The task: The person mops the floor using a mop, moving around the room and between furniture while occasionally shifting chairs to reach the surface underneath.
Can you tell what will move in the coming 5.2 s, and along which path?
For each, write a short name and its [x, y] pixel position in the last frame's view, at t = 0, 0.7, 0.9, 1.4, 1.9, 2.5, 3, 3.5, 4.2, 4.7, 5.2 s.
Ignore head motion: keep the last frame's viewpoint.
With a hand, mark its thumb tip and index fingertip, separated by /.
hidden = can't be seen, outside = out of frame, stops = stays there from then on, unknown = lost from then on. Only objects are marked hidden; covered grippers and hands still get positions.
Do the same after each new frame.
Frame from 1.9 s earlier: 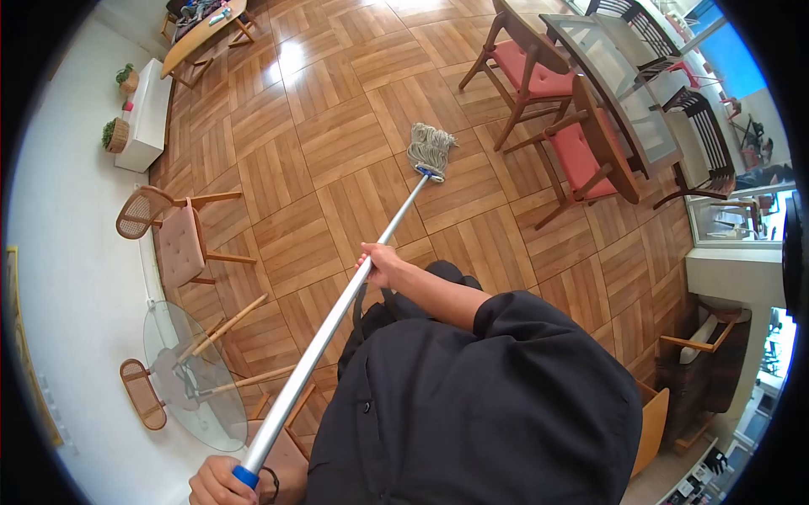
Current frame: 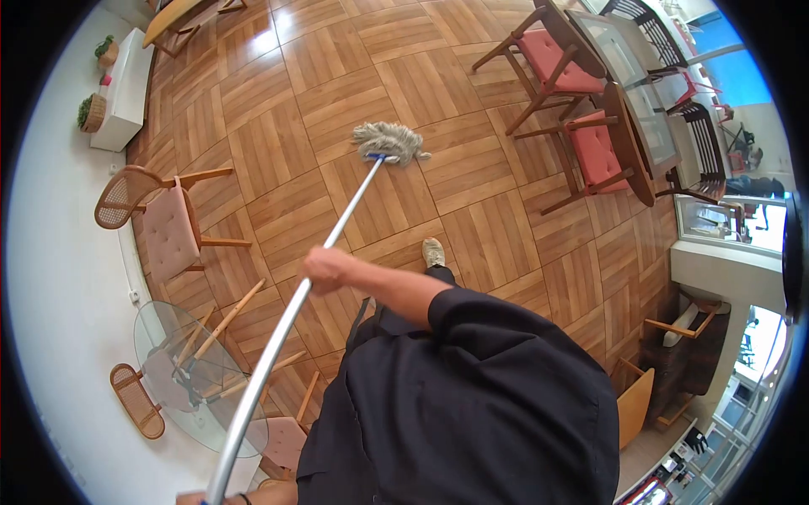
string mop with silver handle: [302, 290] [350, 211] [244, 302] [225, 371] [400, 283] [352, 201] [128, 167] [121, 101] outside [128, 70] [110, 83]
left hand: outside [263, 346]/[250, 354] [198, 475]/[193, 476] outside outside [251, 437]/[239, 432] unknown
right hand: [313, 288]/[318, 283] [382, 168]/[394, 174] [278, 243]/[291, 249] [244, 344]/[249, 334] [364, 268]/[380, 259] [377, 173]/[393, 179] [186, 173]/[192, 171] [170, 134]/[168, 128] [248, 9]/[248, 12] [155, 99]/[152, 100] [129, 101]/[126, 105]

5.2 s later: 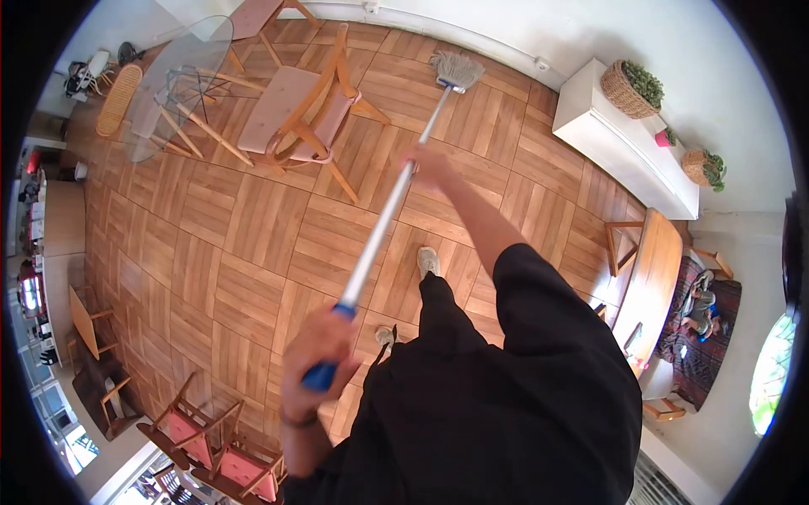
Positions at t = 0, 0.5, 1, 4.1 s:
string mop with silver handle: [403, 181] [319, 390] [461, 187] [176, 366]
left hand: [358, 355]/[345, 356] outside [414, 286]/[405, 288] [133, 491]/[141, 492]
right hand: [405, 178]/[407, 167] [328, 366]/[327, 366] [470, 174]/[476, 163] [220, 341]/[221, 339]

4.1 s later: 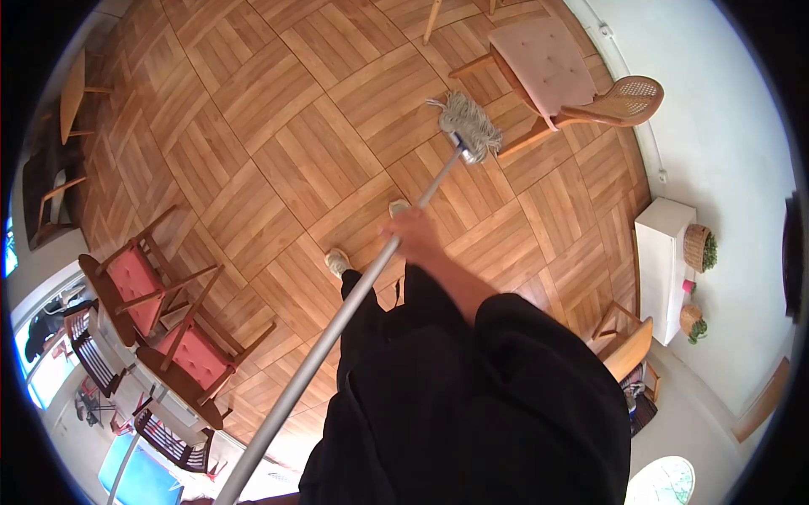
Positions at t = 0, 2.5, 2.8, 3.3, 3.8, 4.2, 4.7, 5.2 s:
string mop with silver handle: [386, 254] [565, 384] [625, 338] [707, 224] [735, 181] [736, 219] [722, 274] [731, 209]
left hand: outside outside outside [772, 323]/[774, 303] unknown
right hand: [392, 225]/[395, 224] [517, 313]/[520, 310] [572, 283]/[572, 283] [646, 191]/[645, 195] [677, 150]/[675, 152] [686, 215]/[684, 212] [685, 263]/[683, 261] [686, 182]/[684, 178]

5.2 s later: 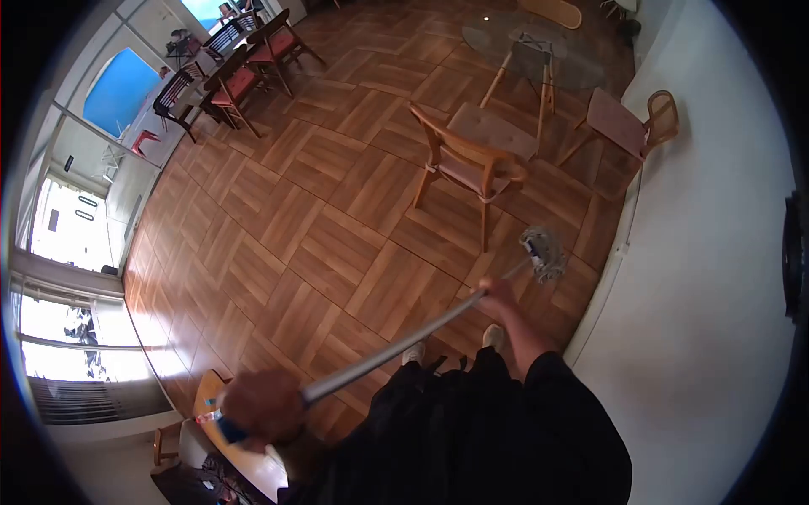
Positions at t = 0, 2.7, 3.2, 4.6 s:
string mop with silver handle: [469, 302] [545, 328] [560, 267] [576, 242]
left hand: [268, 453]/[251, 429] outside [530, 388]/[514, 384] [572, 318]/[557, 318]
right hand: [473, 289]/[480, 288] [505, 338]/[505, 332] [539, 258]/[545, 255] [562, 249]/[566, 241]

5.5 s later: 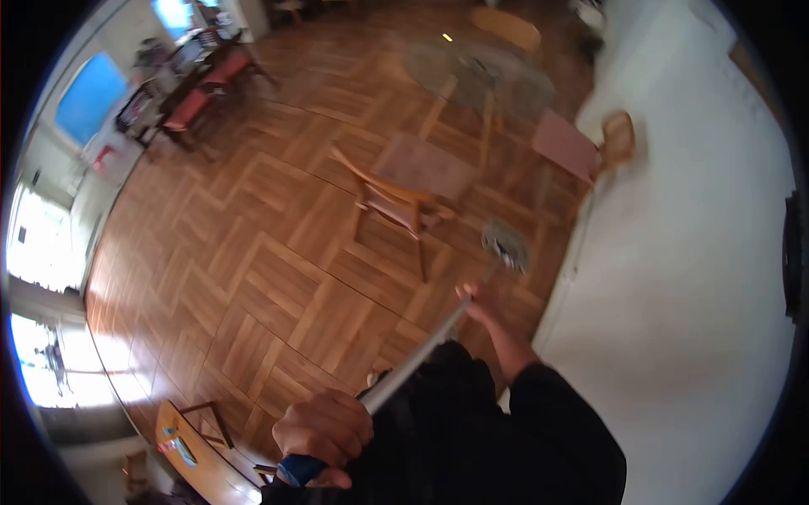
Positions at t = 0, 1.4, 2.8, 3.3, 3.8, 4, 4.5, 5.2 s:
string mop with silver handle: [455, 316] [458, 297] [554, 246] [539, 236] [522, 225] [537, 199] [542, 218] [542, 215]
left hand: [356, 484]/[343, 462] [365, 466]/[337, 468] [538, 315]/[520, 299] unknown
right hand: [458, 289]/[470, 296] [443, 284]/[452, 289] [529, 252]/[533, 260] unknown

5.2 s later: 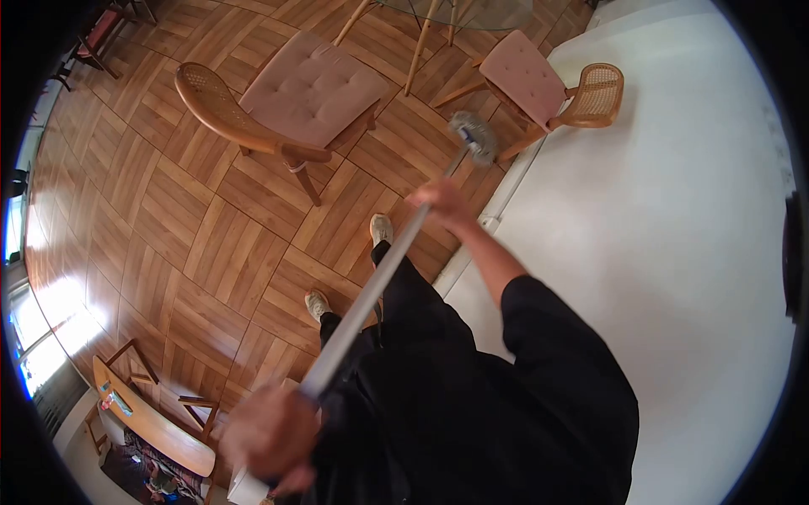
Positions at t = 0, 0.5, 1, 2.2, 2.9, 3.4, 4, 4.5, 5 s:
string mop with silver handle: [416, 221] [425, 224] [371, 354] [335, 390] [537, 150] [579, 71] [521, 97] [496, 102] [422, 206]
left hand: [316, 477]/[311, 446] [364, 399]/[345, 391] outside unknown
right hand: [416, 206]/[418, 204] [419, 198]/[432, 191] [361, 288]/[382, 295] [328, 284]/[342, 284] [438, 114]/[443, 120] [462, 72]/[469, 74] [445, 106]/[449, 109] [452, 106]/[461, 92] [385, 165]/[395, 159]

